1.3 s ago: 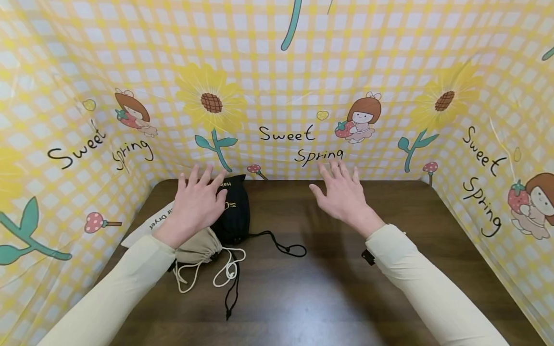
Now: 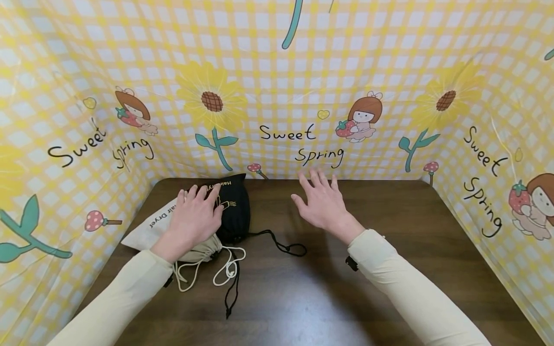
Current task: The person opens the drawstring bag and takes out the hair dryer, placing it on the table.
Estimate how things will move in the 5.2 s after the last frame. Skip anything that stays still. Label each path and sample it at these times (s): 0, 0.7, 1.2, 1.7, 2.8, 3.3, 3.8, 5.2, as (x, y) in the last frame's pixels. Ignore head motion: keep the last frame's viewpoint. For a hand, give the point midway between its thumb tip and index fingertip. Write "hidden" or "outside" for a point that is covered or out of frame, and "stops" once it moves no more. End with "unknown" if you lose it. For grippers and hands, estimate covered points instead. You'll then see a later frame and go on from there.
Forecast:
left hand: (213, 194) (214, 213) (217, 226) (219, 232) (225, 231) (225, 231) (230, 233) (243, 234)
right hand: (286, 183) (278, 192) (270, 201) (263, 211) (259, 222) (260, 223) (262, 224) (262, 228)

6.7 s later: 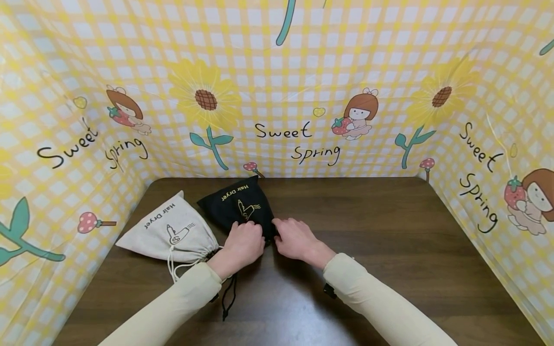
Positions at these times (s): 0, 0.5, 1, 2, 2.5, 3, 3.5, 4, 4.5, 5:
right hand: (265, 229) (268, 232) (269, 233) (274, 232) (277, 236) (276, 236) (275, 232) stops

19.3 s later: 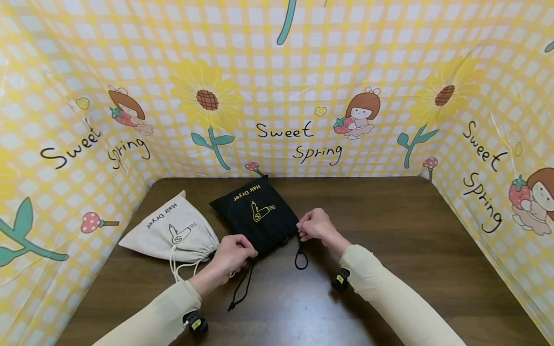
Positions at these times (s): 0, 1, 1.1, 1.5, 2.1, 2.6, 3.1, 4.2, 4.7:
right hand: (289, 226) (293, 221) (293, 221) (293, 224) (295, 221) (296, 220) (295, 223) (298, 219) (299, 217)

